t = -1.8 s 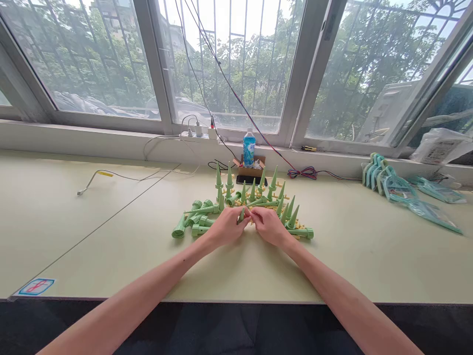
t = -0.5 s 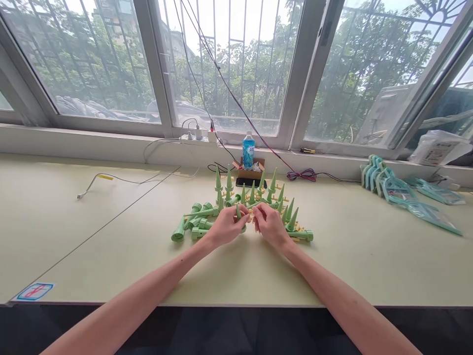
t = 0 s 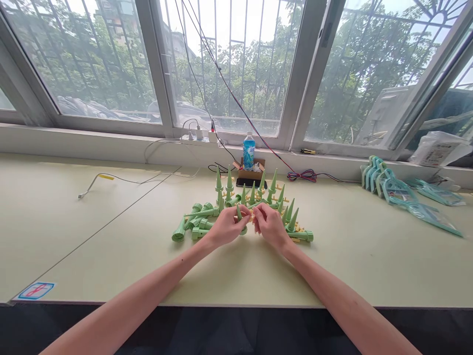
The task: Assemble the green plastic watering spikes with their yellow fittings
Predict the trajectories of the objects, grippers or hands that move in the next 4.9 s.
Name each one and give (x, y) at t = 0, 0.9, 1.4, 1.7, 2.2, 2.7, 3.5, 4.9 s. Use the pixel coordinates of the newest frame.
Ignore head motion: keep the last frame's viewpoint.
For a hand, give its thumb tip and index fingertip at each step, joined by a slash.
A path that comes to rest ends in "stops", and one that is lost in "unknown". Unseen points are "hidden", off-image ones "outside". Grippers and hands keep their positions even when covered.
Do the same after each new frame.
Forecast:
green watering spike: (240, 216) (240, 216) (239, 216) (238, 214) (238, 212) (238, 212) (241, 212) (227, 201)
left hand: (252, 216)/(252, 220) (253, 213)/(252, 215) (252, 212)/(249, 215) (249, 212)/(246, 214) (243, 216)/(244, 215) (239, 218)/(242, 214) (242, 222)/(246, 217) (232, 200)/(229, 195)
right hand: (254, 207)/(256, 218) (257, 204)/(257, 216) (256, 205)/(258, 216) (255, 208)/(256, 214) (257, 216)/(249, 213) (256, 220)/(248, 218) (251, 219)/(250, 224) (255, 218)/(251, 217)

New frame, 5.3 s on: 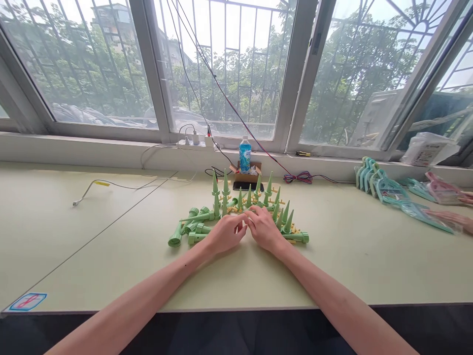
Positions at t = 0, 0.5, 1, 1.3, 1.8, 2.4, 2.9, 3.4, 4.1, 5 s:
left hand: (246, 227)/(250, 229) (245, 227)/(247, 233) (245, 229)/(246, 233) (245, 230)/(244, 235) (245, 229)/(246, 234) (245, 230)/(244, 236) (244, 230)/(244, 235) (245, 230)/(246, 234) (238, 225)/(239, 228) (240, 217)/(240, 220)

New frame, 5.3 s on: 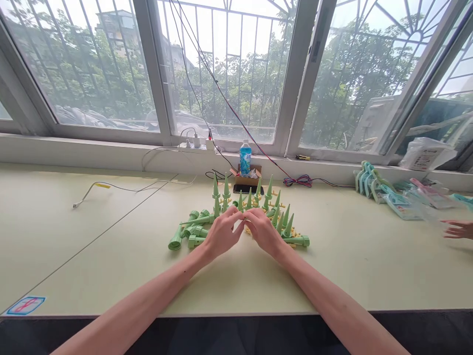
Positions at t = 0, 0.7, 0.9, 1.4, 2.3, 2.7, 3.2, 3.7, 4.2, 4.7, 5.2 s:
green watering spike: (245, 216) (249, 222) (249, 221) (243, 214) (234, 210) (234, 209) (238, 211) (238, 213) (236, 218) stops
left hand: (243, 221)/(246, 224) (249, 227)/(250, 225) (252, 226)/(250, 227) (247, 215)/(248, 216) (239, 212)/(238, 215) (240, 212)/(238, 216) (242, 215)/(239, 219) (241, 219)/(237, 223) (239, 221)/(240, 220) stops
right hand: (248, 222)/(240, 222) (252, 213)/(252, 214) (255, 212)/(252, 213) (259, 210)/(254, 211) (245, 230)/(243, 234) (260, 228)/(257, 226) (256, 222)/(260, 224) (252, 224)/(255, 226) (253, 226)/(245, 220) (251, 227)/(245, 226) (256, 227)/(242, 222)

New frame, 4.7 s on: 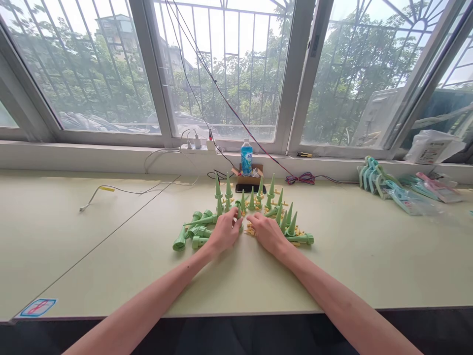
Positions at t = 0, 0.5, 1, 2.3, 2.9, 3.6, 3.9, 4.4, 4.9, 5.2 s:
left hand: (242, 218)/(241, 221) (242, 216)/(242, 217) (241, 215)/(241, 213) (246, 215)/(241, 216) (245, 216)/(242, 217) (243, 214)/(241, 214) (243, 214)/(241, 214) (249, 215)/(246, 219) (240, 206)/(241, 215) (246, 209)/(245, 216)
right hand: (255, 226)/(249, 225) (259, 226)/(245, 221) (253, 215)/(251, 215) (251, 215)/(253, 220) (250, 216)/(256, 227) (249, 216)/(256, 227) (248, 219)/(255, 228) (250, 218)/(260, 231) (255, 212)/(257, 223) (252, 214)/(257, 225)

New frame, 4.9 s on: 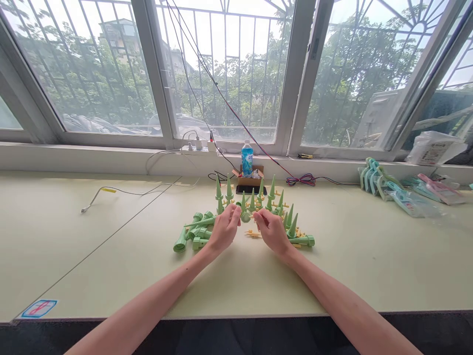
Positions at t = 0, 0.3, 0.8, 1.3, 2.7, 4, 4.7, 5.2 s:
green watering spike: (245, 216) (245, 220) (247, 229) (247, 227) (247, 214) (247, 218) (250, 229) (249, 221)
left hand: (241, 207)/(242, 216) (247, 211)/(246, 218) (251, 220)/(247, 219) (248, 215)/(246, 213) (253, 221)/(246, 227) (247, 211)/(246, 220) (252, 220)/(247, 217) (247, 212)/(246, 211)

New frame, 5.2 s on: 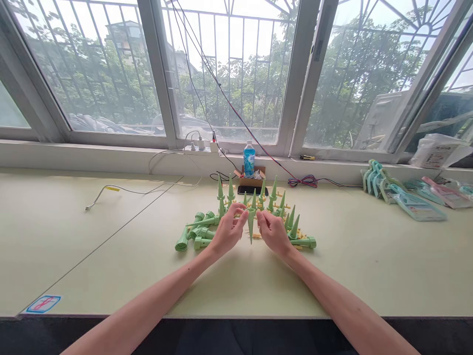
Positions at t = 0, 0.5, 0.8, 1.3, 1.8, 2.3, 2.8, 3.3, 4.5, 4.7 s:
left hand: (248, 212)/(247, 211) (245, 209)/(247, 219) (247, 209)/(249, 219) (254, 224)/(253, 212) (254, 221)/(247, 204) (246, 209)/(248, 223) (254, 219)/(250, 215) (254, 223)/(250, 213) (246, 208)/(249, 217) (247, 209)/(248, 216)

